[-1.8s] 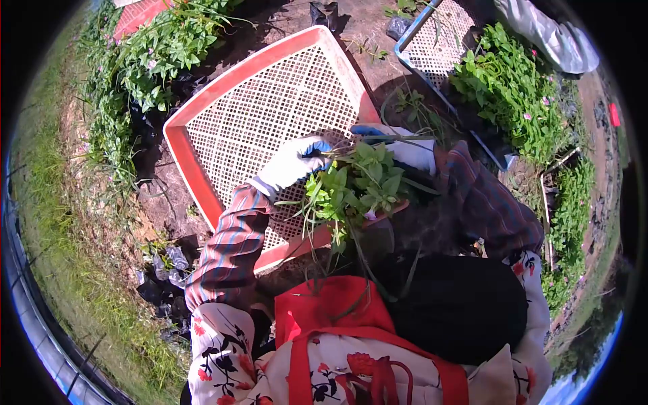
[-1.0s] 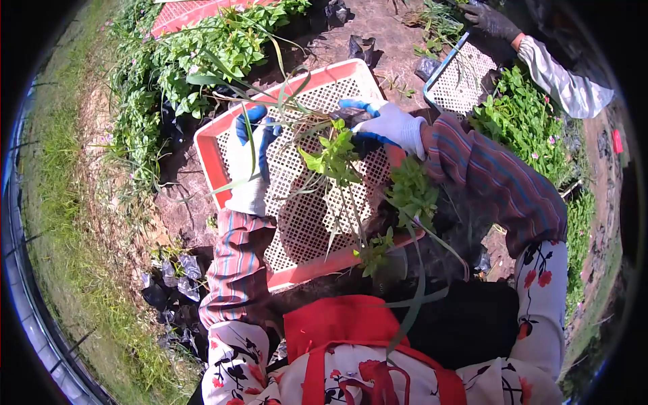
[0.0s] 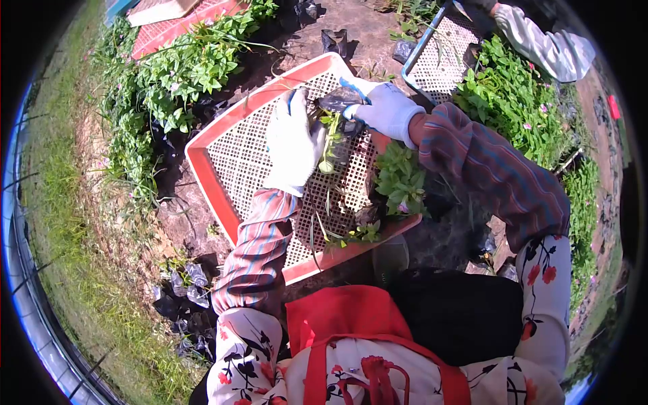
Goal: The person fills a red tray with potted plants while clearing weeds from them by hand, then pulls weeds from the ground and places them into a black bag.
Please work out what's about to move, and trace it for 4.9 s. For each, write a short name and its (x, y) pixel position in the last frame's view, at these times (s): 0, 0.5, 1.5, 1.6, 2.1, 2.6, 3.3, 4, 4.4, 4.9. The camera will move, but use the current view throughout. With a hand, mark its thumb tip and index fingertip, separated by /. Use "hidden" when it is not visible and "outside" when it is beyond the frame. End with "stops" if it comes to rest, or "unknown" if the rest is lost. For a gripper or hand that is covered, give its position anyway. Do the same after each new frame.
potted plant with sparse yellow-green leaves: (335, 119) (336, 129) (339, 147) (337, 150) (337, 176) (327, 142) (340, 166) (350, 180) (348, 158) (326, 208)
bunch of long grassy weeds: (316, 177) (318, 183) (262, 141) (255, 138) (253, 156) (335, 214) (230, 102) (288, 222) (343, 225) (261, 232)
left hand: (323, 122)/(306, 97) (333, 126)/(321, 107) (307, 136)/(313, 119) (309, 136)/(316, 118) (304, 154)/(309, 141) (323, 149)/(336, 151) (296, 137)/(325, 122) (317, 178)/(316, 168) (324, 162)/(335, 162) (286, 210)/(288, 205)
right hand: (353, 110)/(350, 87) (350, 116)/(348, 88) (347, 130)/(330, 124) (343, 130)/(327, 132) (338, 162)/(335, 158) (332, 128)/(308, 128) (329, 148)/(331, 155) (346, 170)/(346, 160) (327, 143)/(297, 148) (313, 194)/(293, 180)

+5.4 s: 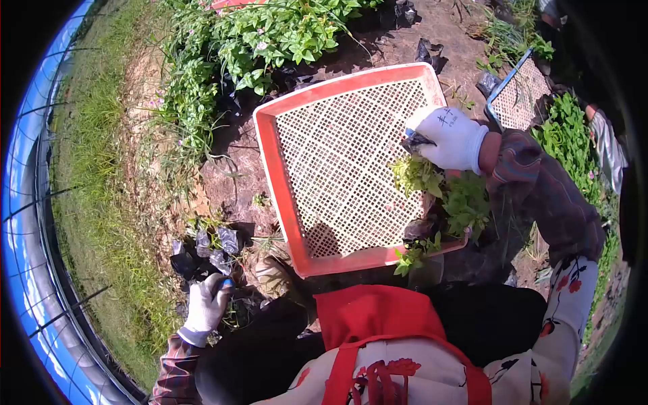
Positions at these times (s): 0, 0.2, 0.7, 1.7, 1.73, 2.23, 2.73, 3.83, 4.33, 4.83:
potted plant with sparse yellow-green leaves: (417, 162) (414, 132) (420, 212) (421, 211) (421, 212) (417, 220) stops
small green seedling in black pot: hidden hidden hidden (293, 70) (290, 66) (334, 86) (390, 165) (417, 167) (426, 178) (428, 179)
black plastic nursery pot: hidden hidden hidden (274, 76) (271, 73) (329, 135) hidden hidden hidden hidden
left hand: (230, 288)/(226, 283) (205, 295)/(200, 277) (270, 235)/(272, 215) (280, 72)/(276, 69) (273, 68)/(269, 67) (317, 123)/(320, 108) (211, 180)/(207, 174) (415, 148)/(416, 139) (379, 126)/(377, 113) (323, 65)/(315, 54)
right hand: (422, 149)/(420, 140) (423, 119)/(422, 113) (425, 194)/(406, 191) (424, 197)/(419, 185) (424, 197)/(419, 186) (366, 107)/(357, 104) (399, 162)/(382, 151) (448, 150)/(432, 140) (453, 171)/(434, 160) (450, 164)/(433, 153)

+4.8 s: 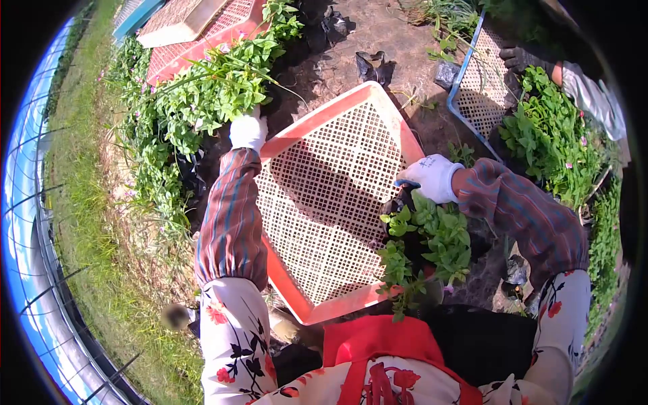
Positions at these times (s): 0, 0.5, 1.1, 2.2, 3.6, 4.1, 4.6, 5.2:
leafy green potted plant: (241, 96) (404, 185) (408, 192) (409, 191) (408, 191) (426, 196) stops
potted plant with pale flowers: hidden hidden (202, 116) (202, 116) (219, 110) (363, 174) (363, 178) (371, 173)
black pot overgrown with grass: hidden hidden hidden hidden (212, 91) (212, 91) (211, 99) (282, 110)
left hand: (266, 116)/(254, 107) (386, 196)/(384, 191) (218, 247)/(209, 233) (213, 153)/(205, 157) (256, 128)/(247, 124) (350, 205)/(353, 195) (242, 87)/(240, 81) (282, 119)/(276, 110)
right hand: (422, 187)/(401, 180) (395, 141)/(382, 135) (406, 154)/(386, 154) (398, 163)/(381, 155) (390, 171)/(378, 168) (381, 145)/(364, 135) (381, 146)/(372, 145) (333, 120)/(326, 76)

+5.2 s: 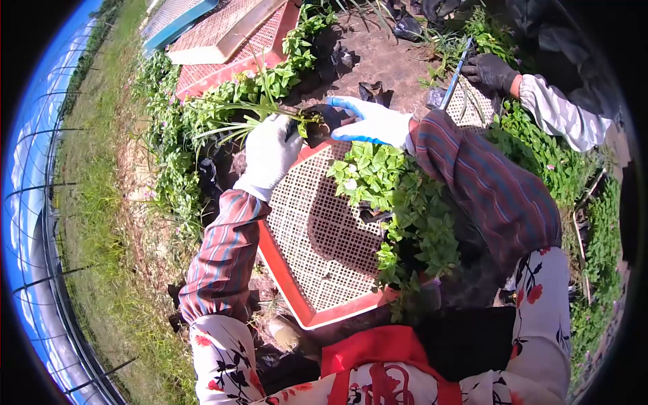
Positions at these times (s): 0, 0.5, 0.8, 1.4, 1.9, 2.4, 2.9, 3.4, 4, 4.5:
black pot overgrown with grass: (299, 123) (218, 227) hidden hidden hidden hidden hidden hidden hidden hidden
bushy potted plant with pink flower: hidden (271, 83) (271, 83) (289, 74) (340, 80) (372, 158) (352, 137) (338, 141) (378, 159) (378, 159)
bushy potted plant with pink blossom: hidden hidden hidden (249, 88) (249, 88) (249, 88) (249, 88) (255, 94) (355, 130) (354, 153)
left hand: (298, 133)/(293, 126) (221, 245)/(214, 243) (253, 202)/(250, 181) (304, 92)/(300, 81) (344, 109)/(341, 101) (359, 176)/(356, 173) (264, 116)/(253, 101) (270, 112)/(265, 108) (347, 154)/(348, 151) (320, 145)/(327, 134)
right hand: (337, 135)/(332, 101) (371, 130)/(365, 117) (372, 148)/(357, 142) (373, 160)/(366, 157) (376, 156)/(360, 152) (379, 119)/(370, 110) (356, 131)/(341, 126) (347, 152)/(335, 146) (389, 161)/(382, 156) (339, 127)/(321, 121)

